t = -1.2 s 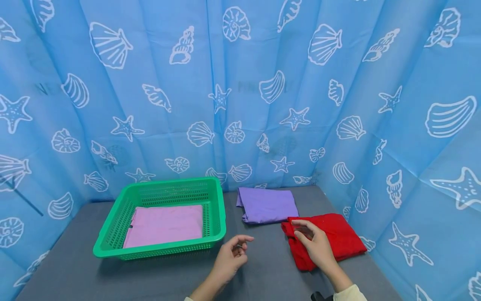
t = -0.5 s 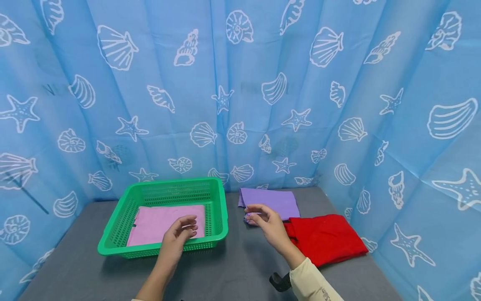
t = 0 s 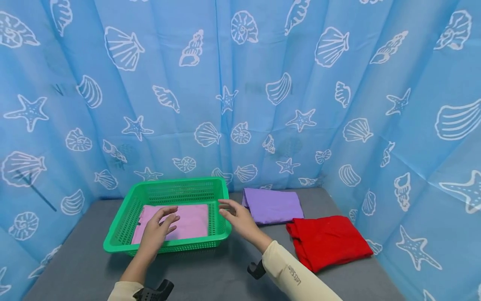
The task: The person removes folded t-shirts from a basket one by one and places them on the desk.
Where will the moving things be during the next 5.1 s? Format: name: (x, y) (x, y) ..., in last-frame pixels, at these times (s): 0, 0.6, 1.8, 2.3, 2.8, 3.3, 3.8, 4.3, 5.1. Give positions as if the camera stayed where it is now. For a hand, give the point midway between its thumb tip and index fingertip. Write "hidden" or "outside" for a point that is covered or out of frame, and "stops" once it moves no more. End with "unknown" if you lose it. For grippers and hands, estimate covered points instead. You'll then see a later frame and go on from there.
folded pink t-shirt: (174, 223) (174, 223) (174, 223) (174, 222) (175, 223) (175, 223) (176, 222) (177, 220) (174, 213)
right hand: (223, 205) (213, 201) (204, 213) (204, 215) (203, 217) (201, 217) (201, 217) (200, 213) (203, 203)

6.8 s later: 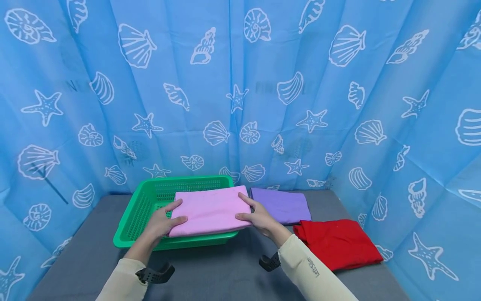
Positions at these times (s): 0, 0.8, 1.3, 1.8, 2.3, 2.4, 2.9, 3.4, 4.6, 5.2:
folded pink t-shirt: (210, 212) (222, 213) (230, 215) (242, 218) (252, 222) (255, 223) (268, 226) (277, 229) (283, 245) (281, 247)
left hand: (188, 209) (199, 211) (207, 211) (218, 214) (230, 217) (233, 218) (245, 220) (256, 224) (262, 240) (260, 243)
right hand: (241, 204) (253, 208) (261, 209) (272, 212) (283, 216) (286, 218) (299, 222) (307, 227) (312, 241) (310, 243)

